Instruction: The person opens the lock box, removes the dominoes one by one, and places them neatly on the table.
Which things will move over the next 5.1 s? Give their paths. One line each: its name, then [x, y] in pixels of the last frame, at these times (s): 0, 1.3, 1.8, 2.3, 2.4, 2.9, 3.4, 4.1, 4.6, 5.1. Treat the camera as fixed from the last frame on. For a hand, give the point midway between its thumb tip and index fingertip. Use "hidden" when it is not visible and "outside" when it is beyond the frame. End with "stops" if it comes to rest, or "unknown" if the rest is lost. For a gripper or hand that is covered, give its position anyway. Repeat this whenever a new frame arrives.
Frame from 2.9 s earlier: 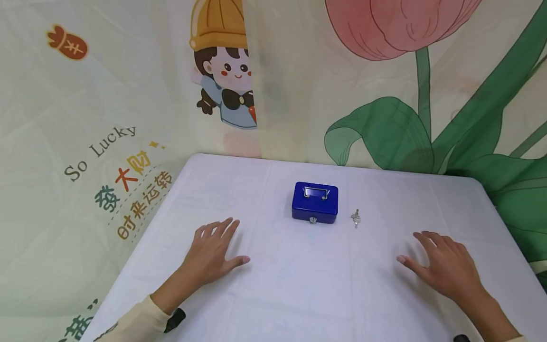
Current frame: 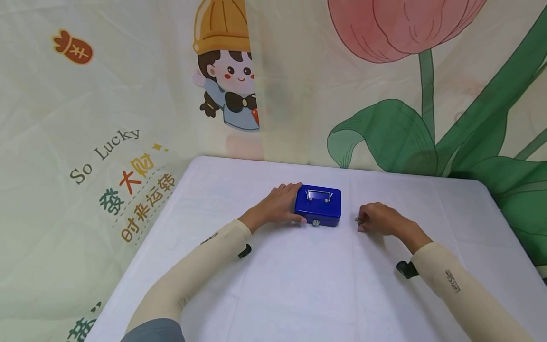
small silver keys on a ring: [359, 221] [355, 227] [357, 228] [356, 228] [355, 228] [352, 225] [341, 226] [330, 227] [323, 227] [320, 225]
right hand: [343, 225] [341, 227] [343, 228] [341, 229] [340, 228] [337, 228] [325, 229] [314, 230] [307, 229] [303, 228]

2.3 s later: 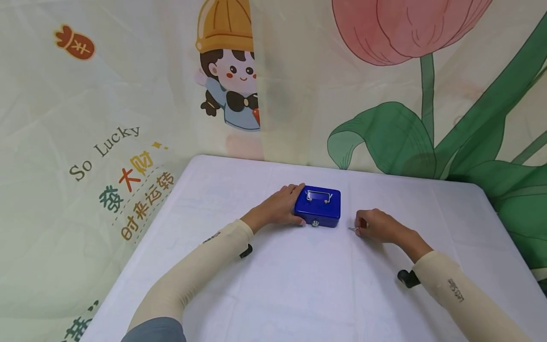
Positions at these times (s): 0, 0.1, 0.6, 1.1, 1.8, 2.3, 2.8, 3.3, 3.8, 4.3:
small silver keys on a ring: [355, 229] [354, 229] [351, 226] [340, 227] [330, 228] [323, 228] [319, 225] stops
right hand: [340, 230] [339, 229] [336, 229] [325, 230] [314, 230] [306, 229] stops

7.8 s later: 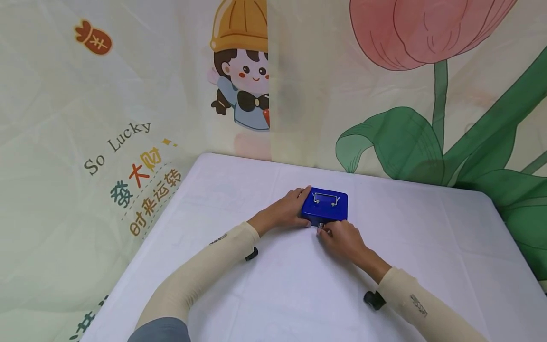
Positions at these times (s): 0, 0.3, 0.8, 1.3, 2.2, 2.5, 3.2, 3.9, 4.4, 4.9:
right hand: [304, 232] [305, 231] [306, 233] [306, 233] [307, 233] [308, 234] [324, 220] [326, 210] stops

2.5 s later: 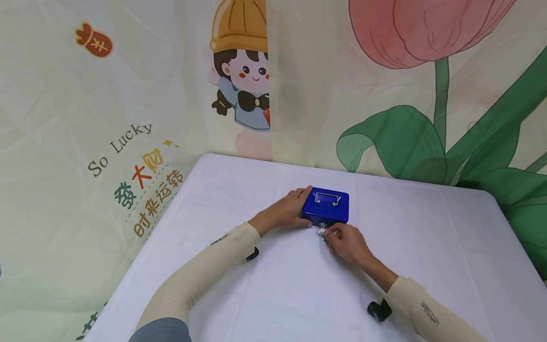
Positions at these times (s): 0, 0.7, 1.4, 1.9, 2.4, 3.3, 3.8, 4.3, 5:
right hand: [310, 233] [325, 219] [328, 209] [326, 210] [326, 209] [326, 209] [327, 208] [328, 204] [330, 194]

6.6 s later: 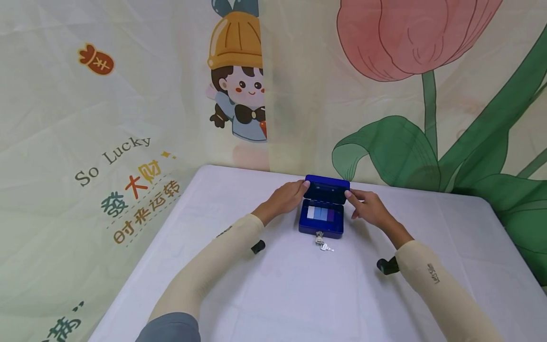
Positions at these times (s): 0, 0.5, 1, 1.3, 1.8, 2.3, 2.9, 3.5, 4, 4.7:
left hand: [294, 180] [294, 181] [294, 184] [293, 187] [289, 192] [291, 205] [296, 213] stops
right hand: [331, 191] [330, 191] [329, 191] [330, 192] [335, 194] [326, 198] [306, 210] [297, 213] stops

